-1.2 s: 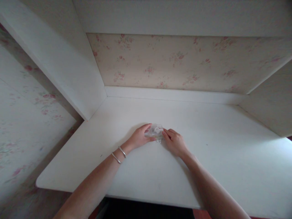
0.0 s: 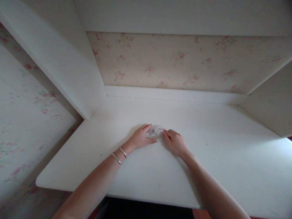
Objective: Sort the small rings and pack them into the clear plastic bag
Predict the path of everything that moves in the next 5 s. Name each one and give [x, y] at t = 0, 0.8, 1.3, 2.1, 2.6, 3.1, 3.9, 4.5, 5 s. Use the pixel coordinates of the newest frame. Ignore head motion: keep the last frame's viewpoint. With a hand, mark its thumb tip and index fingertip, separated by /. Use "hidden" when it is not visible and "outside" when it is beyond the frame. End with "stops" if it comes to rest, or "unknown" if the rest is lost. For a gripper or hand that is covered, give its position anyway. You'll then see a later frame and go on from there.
left hand: [157, 142]/[154, 125] [157, 143]/[155, 127] [157, 143]/[155, 127] [156, 145]/[157, 128] [156, 145]/[158, 126] [158, 140]/[159, 130] [153, 128]/[153, 134] [153, 127]/[153, 133] [152, 126]/[153, 131]
right hand: [164, 133]/[161, 134] [163, 134]/[161, 129] [162, 134]/[160, 129] [163, 134]/[161, 128] [167, 128]/[162, 128] [169, 127]/[163, 127] [159, 143]/[161, 125] [166, 129]/[165, 124] [166, 129]/[165, 125]

